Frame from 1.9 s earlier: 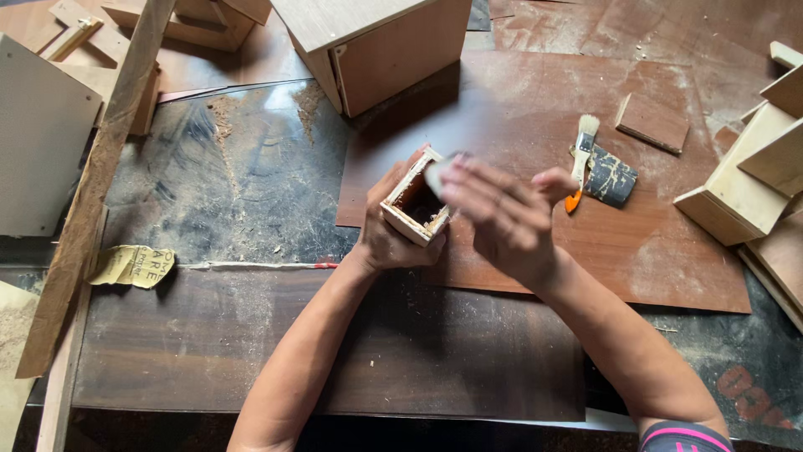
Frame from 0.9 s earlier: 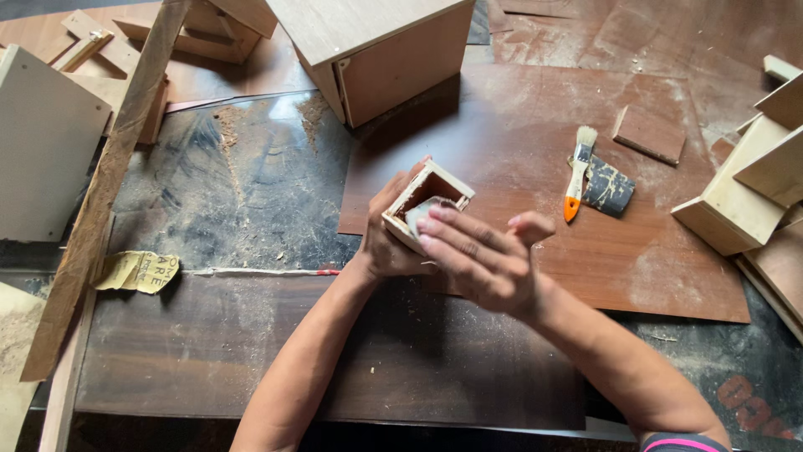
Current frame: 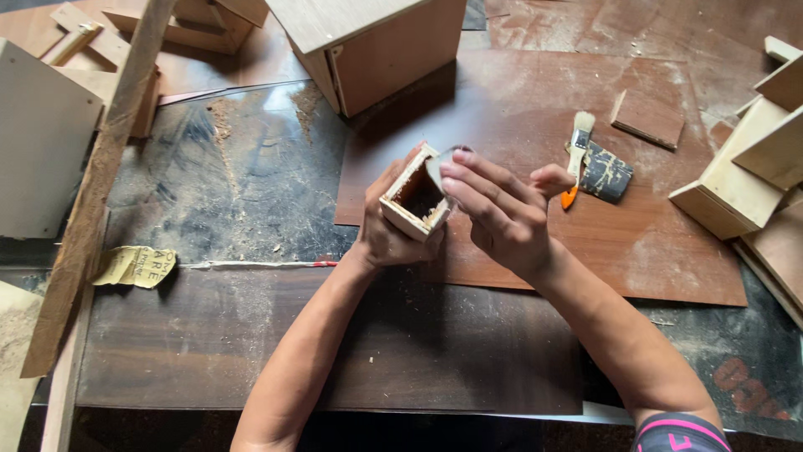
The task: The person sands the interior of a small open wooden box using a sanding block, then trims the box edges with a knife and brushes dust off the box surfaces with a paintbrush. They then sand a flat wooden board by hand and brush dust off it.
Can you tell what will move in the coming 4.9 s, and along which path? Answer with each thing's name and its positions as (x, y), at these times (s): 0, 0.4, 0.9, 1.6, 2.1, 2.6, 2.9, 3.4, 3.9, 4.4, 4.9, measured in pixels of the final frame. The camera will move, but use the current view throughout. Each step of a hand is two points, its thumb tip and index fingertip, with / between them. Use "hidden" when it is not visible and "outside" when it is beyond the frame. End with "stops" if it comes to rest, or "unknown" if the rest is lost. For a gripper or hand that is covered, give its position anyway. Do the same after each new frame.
small open wooden box: (418, 195) (424, 192) (422, 187) (418, 191) (419, 194) (418, 193) (422, 189) (420, 193) (419, 194) (425, 193) (410, 160)
folded piece of sandpaper: (440, 168) (420, 208) (413, 215) (431, 184) (432, 183) (436, 176) (420, 208) (425, 201) (431, 194) (423, 207) (447, 185)
left hand: (441, 216)/(420, 142) (446, 243)/(420, 152) (444, 232)/(402, 163) (442, 220)/(427, 148) (449, 221)/(429, 144) (442, 215)/(430, 152) (439, 223)/(414, 151) (446, 241)/(417, 153) (445, 223)/(426, 147) (450, 247)/(425, 150) (433, 202)/(387, 137)
right hand: (453, 201)/(437, 192) (452, 213)/(424, 213) (448, 227)/(423, 219) (457, 205)/(436, 204) (455, 206)/(432, 201) (448, 209)/(435, 207) (453, 222)/(426, 217) (443, 216)/(431, 206) (445, 205)/(435, 206) (444, 232)/(429, 218) (468, 216)/(453, 207)

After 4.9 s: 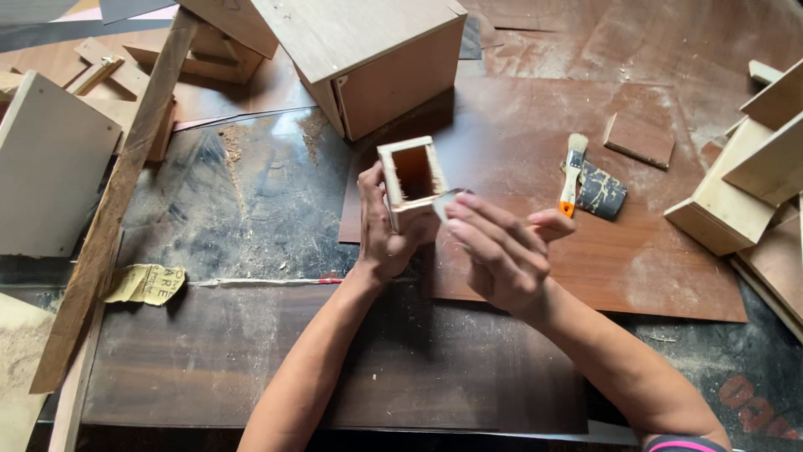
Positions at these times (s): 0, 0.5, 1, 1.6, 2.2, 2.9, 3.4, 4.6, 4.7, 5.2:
small open wooden box: (412, 181) (412, 188) (422, 189) (422, 190) (405, 196) (412, 187) (424, 187) (406, 204) (398, 209) (395, 212)
folded piece of sandpaper: (447, 205) (430, 199) (423, 216) (456, 177) (428, 198) (421, 194) (429, 194) (409, 227) (419, 200) (415, 206)
left hand: (435, 221)/(390, 160) (454, 217)/(396, 180) (452, 216)/(403, 184) (455, 217)/(398, 182) (445, 221)/(391, 187) (449, 219)/(394, 182) (454, 229)/(430, 184) (432, 240)/(386, 180) (436, 249)/(382, 193) (433, 235)/(400, 189)
right hand: (468, 235)/(453, 226) (461, 217)/(436, 210) (450, 229)/(428, 222) (461, 207)/(440, 201) (456, 213)/(436, 200) (442, 226)/(422, 208) (444, 228)/(425, 215) (420, 262)/(411, 243) (433, 228)/(417, 223) (439, 232)/(411, 228)

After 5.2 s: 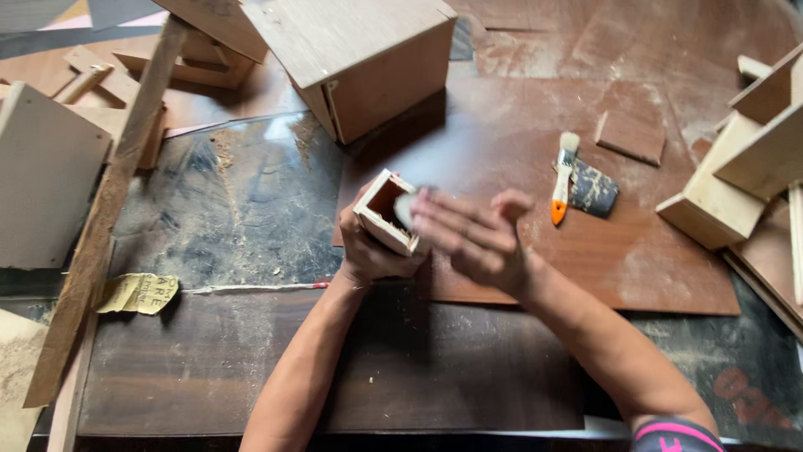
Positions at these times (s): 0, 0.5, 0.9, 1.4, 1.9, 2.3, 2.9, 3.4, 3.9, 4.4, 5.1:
small open wooden box: (389, 215) (389, 216) (390, 209) (388, 222) (402, 208) (409, 197) stops
folded piece of sandpaper: (409, 208) (417, 197) (396, 232) (425, 197) (452, 157) (443, 163) (426, 183) (433, 181) (421, 196) (412, 199) (409, 206)
left hand: (428, 236)/(394, 191) (422, 239)/(394, 194) (346, 217)/(386, 182) (423, 239)/(369, 196) (444, 243)/(387, 179) (445, 211)/(387, 188) (439, 219)/(383, 186) (441, 212)/(385, 190) (439, 217)/(387, 191) (440, 216)/(388, 195) (446, 223)/(396, 198)
right hand: (434, 233)/(405, 230) (437, 228)/(412, 217) (411, 248)/(402, 252) (450, 214)/(419, 212) (463, 204)/(450, 184) (450, 202)/(434, 181) (456, 208)/(430, 193) (445, 210)/(431, 194) (439, 209)/(423, 200) (440, 225)/(418, 216) (433, 222)/(416, 213)

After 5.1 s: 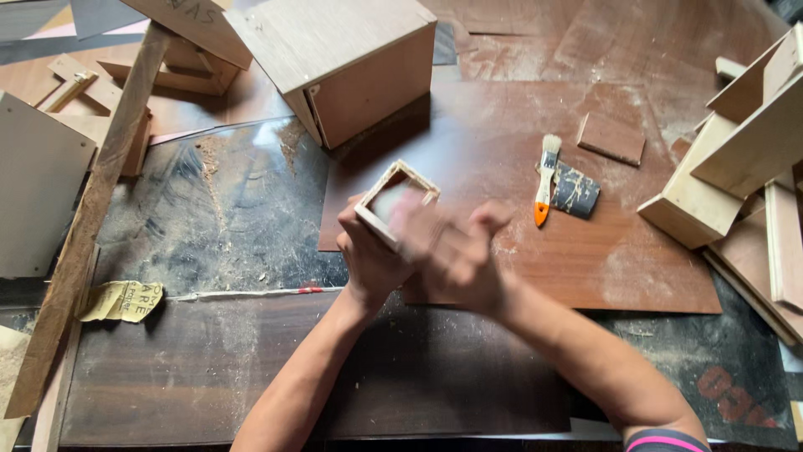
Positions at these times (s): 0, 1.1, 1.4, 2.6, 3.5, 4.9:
folded piece of sandpaper: (393, 210) (413, 185) (428, 180) (390, 229) (393, 214) (418, 188)
left hand: (431, 226)/(381, 202) (422, 221)/(367, 202) (430, 224)/(372, 206) (429, 232)/(382, 208) (426, 225)/(369, 206) (427, 231)/(366, 186)
right hand: (418, 225)/(399, 217) (428, 205)/(412, 190) (453, 201)/(442, 179) (441, 233)/(406, 229) (430, 218)/(401, 207) (443, 205)/(413, 200)

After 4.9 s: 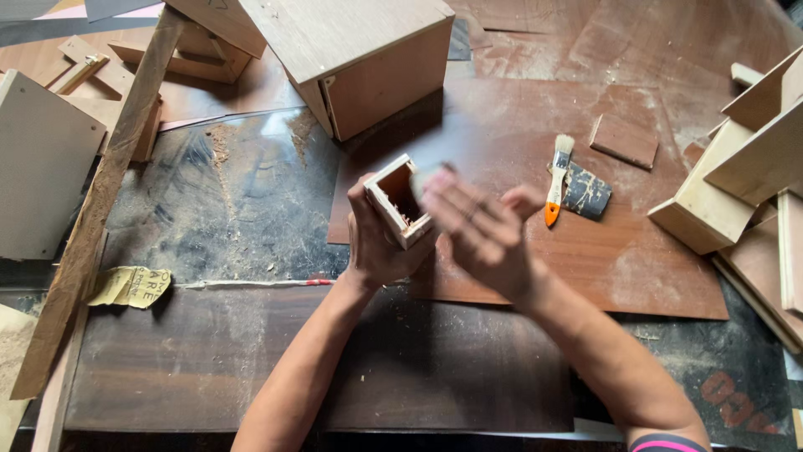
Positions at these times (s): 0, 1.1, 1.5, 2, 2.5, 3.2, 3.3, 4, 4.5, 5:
small open wooden box: (401, 202) (410, 224) (424, 232) (427, 241) (411, 220) (404, 217) (405, 211) (404, 223) (368, 215) (353, 205)
folded piece of sandpaper: (429, 183) (428, 181) (408, 209) (472, 135) (428, 183) (405, 209) (403, 199) (416, 223) (414, 259) (408, 220)
left hand: (436, 227)/(377, 180) (422, 219)/(383, 152) (426, 222)/(400, 154) (434, 229)/(417, 167) (435, 227)/(382, 154) (404, 245)/(356, 144) (405, 239)/(376, 151) (445, 248)/(379, 172) (381, 206)/(369, 185) (380, 186)/(357, 163)
right hand: (454, 202)/(425, 195) (457, 214)/(434, 206) (443, 237)/(414, 221) (476, 153)/(460, 147) (456, 202)/(431, 191) (433, 232)/(413, 222) (421, 228)/(405, 212) (435, 256)/(414, 237) (402, 277)/(408, 262) (410, 263)/(396, 230)

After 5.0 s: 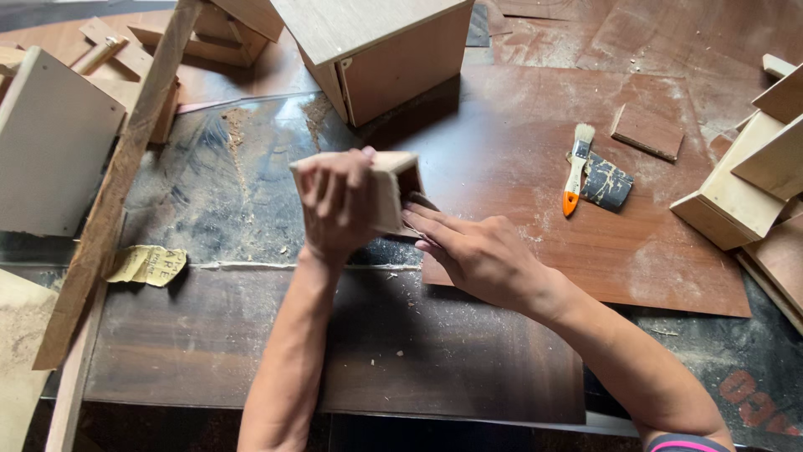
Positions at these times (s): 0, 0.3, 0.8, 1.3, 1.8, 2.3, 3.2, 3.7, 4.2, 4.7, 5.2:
small open wooden box: (366, 191) (360, 191) (359, 191) (356, 189) (350, 190) (355, 190) (343, 186) (365, 194) (374, 199) (385, 204) (383, 206)
folded piece of sandpaper: (422, 207) (417, 223) (413, 200) (420, 219) (411, 213) (420, 222) (434, 204) (441, 202) (440, 215) (438, 231) (428, 234)
left hand: (394, 173)/(372, 148) (388, 186)/(360, 153) (377, 181)/(352, 155) (393, 185)/(369, 161) (373, 180)/(355, 155) (378, 180)/(367, 166) (393, 185)/(380, 170) (392, 194)/(392, 184) (404, 194)/(396, 175) (404, 195)/(394, 169) (404, 187)/(383, 158)
right hand: (422, 250)/(409, 217) (425, 242)/(411, 211) (417, 240)/(409, 195) (432, 239)/(410, 208) (430, 239)/(406, 209) (422, 232)/(402, 216) (470, 213)/(425, 230) (459, 205)/(426, 230) (446, 231)/(453, 261) (433, 246)/(435, 263) (445, 264)/(443, 271)

